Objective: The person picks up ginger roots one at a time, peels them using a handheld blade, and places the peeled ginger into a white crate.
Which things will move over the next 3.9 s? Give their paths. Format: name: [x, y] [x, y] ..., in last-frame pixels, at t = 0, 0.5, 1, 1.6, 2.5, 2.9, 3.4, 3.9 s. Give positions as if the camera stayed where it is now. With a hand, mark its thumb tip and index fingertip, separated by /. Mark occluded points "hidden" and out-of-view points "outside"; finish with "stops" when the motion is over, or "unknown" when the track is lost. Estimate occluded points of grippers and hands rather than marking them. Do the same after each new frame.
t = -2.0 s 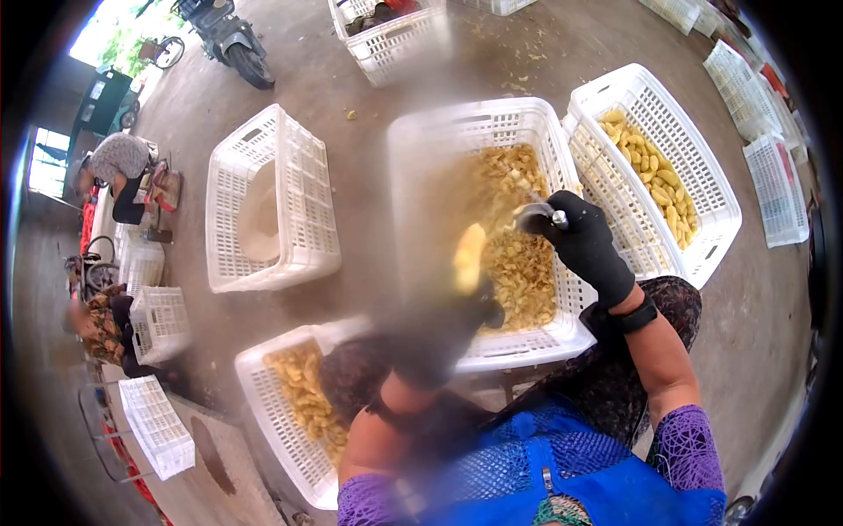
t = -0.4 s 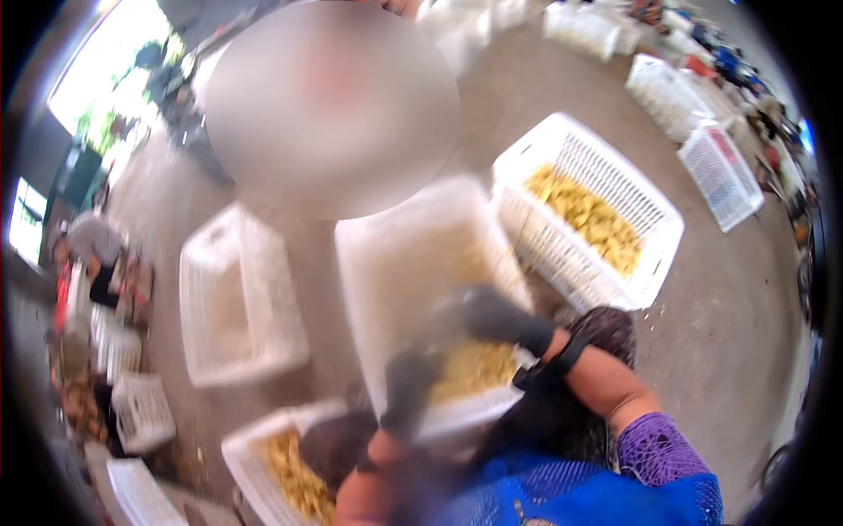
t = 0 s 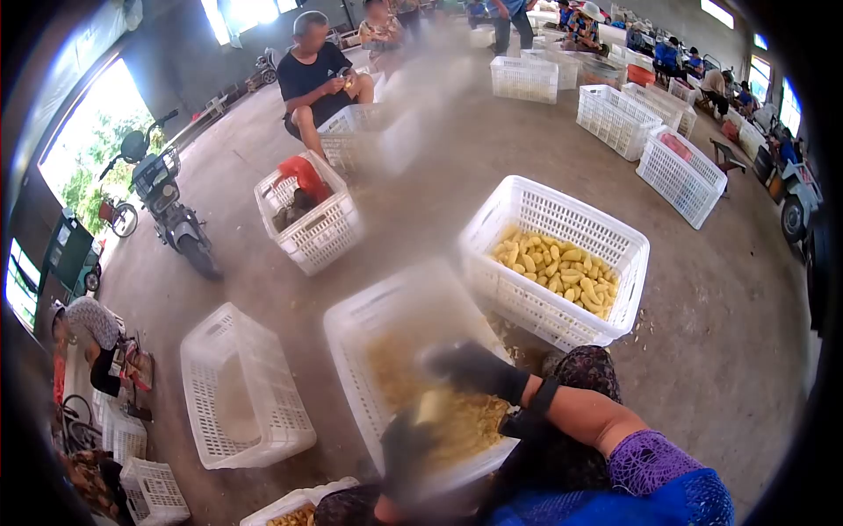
pale yellow ginger root: [429, 408] [440, 411] [441, 413] [417, 405] [404, 408] [404, 408] [412, 405] [420, 414]
curved metal peeling knife: [429, 355] [422, 368] [420, 370] [432, 358] [440, 359] [440, 359] [440, 336] [440, 337]
left hand: [425, 422]/[430, 409] [449, 432]/[443, 413] [446, 434]/[447, 426] [427, 418]/[430, 412] [425, 420]/[424, 399] [412, 420]/[414, 406] [417, 432]/[419, 421] [423, 427]/[425, 414]
right hand: [433, 356]/[434, 362] [432, 373]/[433, 375] [429, 368]/[432, 378] [433, 363]/[433, 373] [444, 386]/[434, 373] [439, 386]/[436, 375] [433, 378]/[429, 371] [435, 355]/[434, 355]

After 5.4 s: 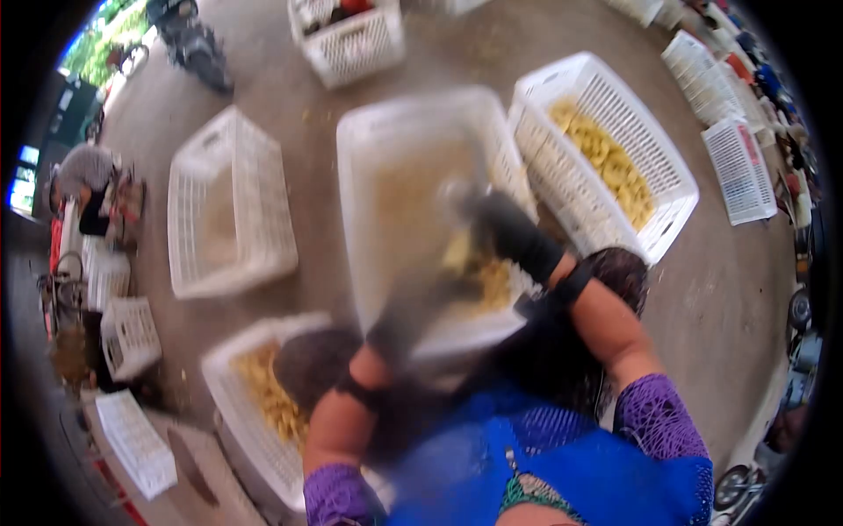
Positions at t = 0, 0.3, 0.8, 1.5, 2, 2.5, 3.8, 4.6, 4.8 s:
pale yellow ginger root: [456, 252] [445, 247] [439, 254] [426, 242] [431, 249] [438, 245] [414, 228] [421, 241] [419, 238]
curved metal peeling knife: [477, 175] [498, 156] [487, 174] [483, 178] [476, 185] [480, 167] [446, 248] [456, 232] [459, 214]
left hand: [468, 292]/[467, 278] [452, 272]/[451, 252] [447, 268]/[442, 250] [449, 276]/[445, 259] [451, 269]/[454, 256] [439, 263]/[446, 250] [424, 268]/[427, 266] [413, 279]/[422, 273] [415, 282]/[417, 272]
right hand: [457, 232]/[451, 209] [465, 200]/[463, 195] [473, 187]/[466, 187] [451, 226]/[449, 214] [449, 221]/[448, 210] [452, 192]/[455, 184] [462, 244]/[465, 236] [475, 212]/[473, 213] [473, 213]/[475, 211]

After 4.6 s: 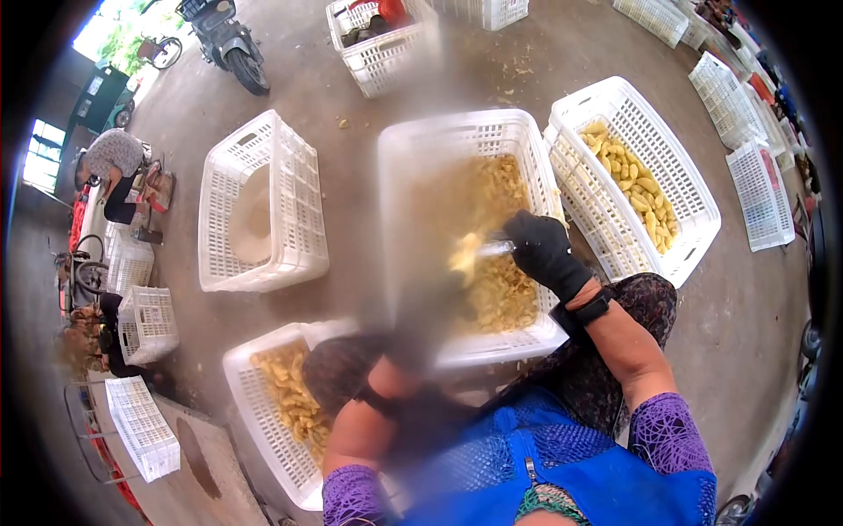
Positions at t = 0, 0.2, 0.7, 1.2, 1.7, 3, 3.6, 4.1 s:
pale yellow ginger root: [465, 255] [464, 252] [457, 249] [461, 255] [462, 255] [472, 259] [456, 260] [448, 251]
curved metal peeling knife: [494, 249] [498, 231] [490, 261] [498, 231] [486, 273] [497, 263] [506, 225] [492, 225]
left hand: [455, 291]/[464, 285] [457, 294]/[460, 284] [463, 270]/[463, 268] [458, 269]/[464, 276] [464, 277]/[453, 276] [482, 289]/[487, 275] [474, 278]/[465, 243] [440, 252]/[461, 241]
right hand: [514, 230]/[512, 230] [511, 231]/[513, 229] [488, 263]/[498, 251] [525, 229]/[525, 226] [497, 266]/[499, 258] [505, 257]/[508, 254] [504, 242]/[507, 233] [501, 243]/[512, 239]

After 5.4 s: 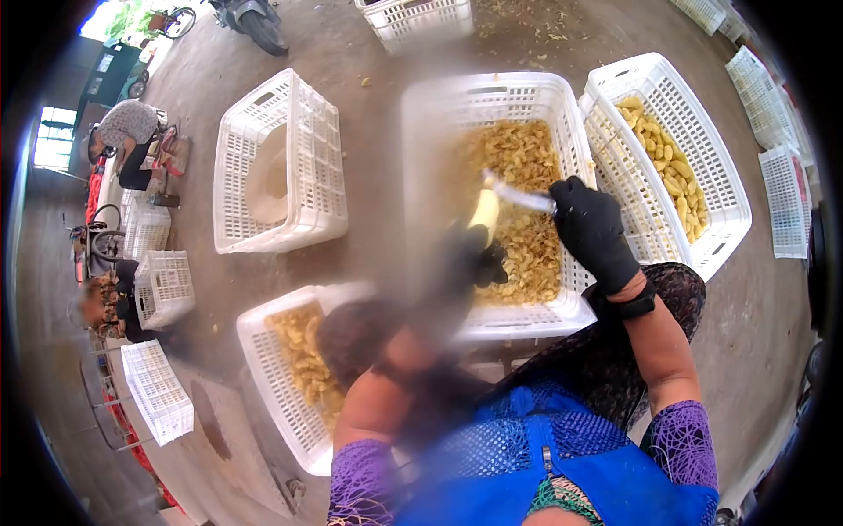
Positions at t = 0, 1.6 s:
pale yellow ginger root: [483, 218] [508, 232]
curved metal peeling knife: [526, 199] [555, 217]
left hand: [484, 232]/[490, 228] [504, 248]/[506, 216]
right hand: [558, 205]/[556, 194] [543, 235]/[536, 236]

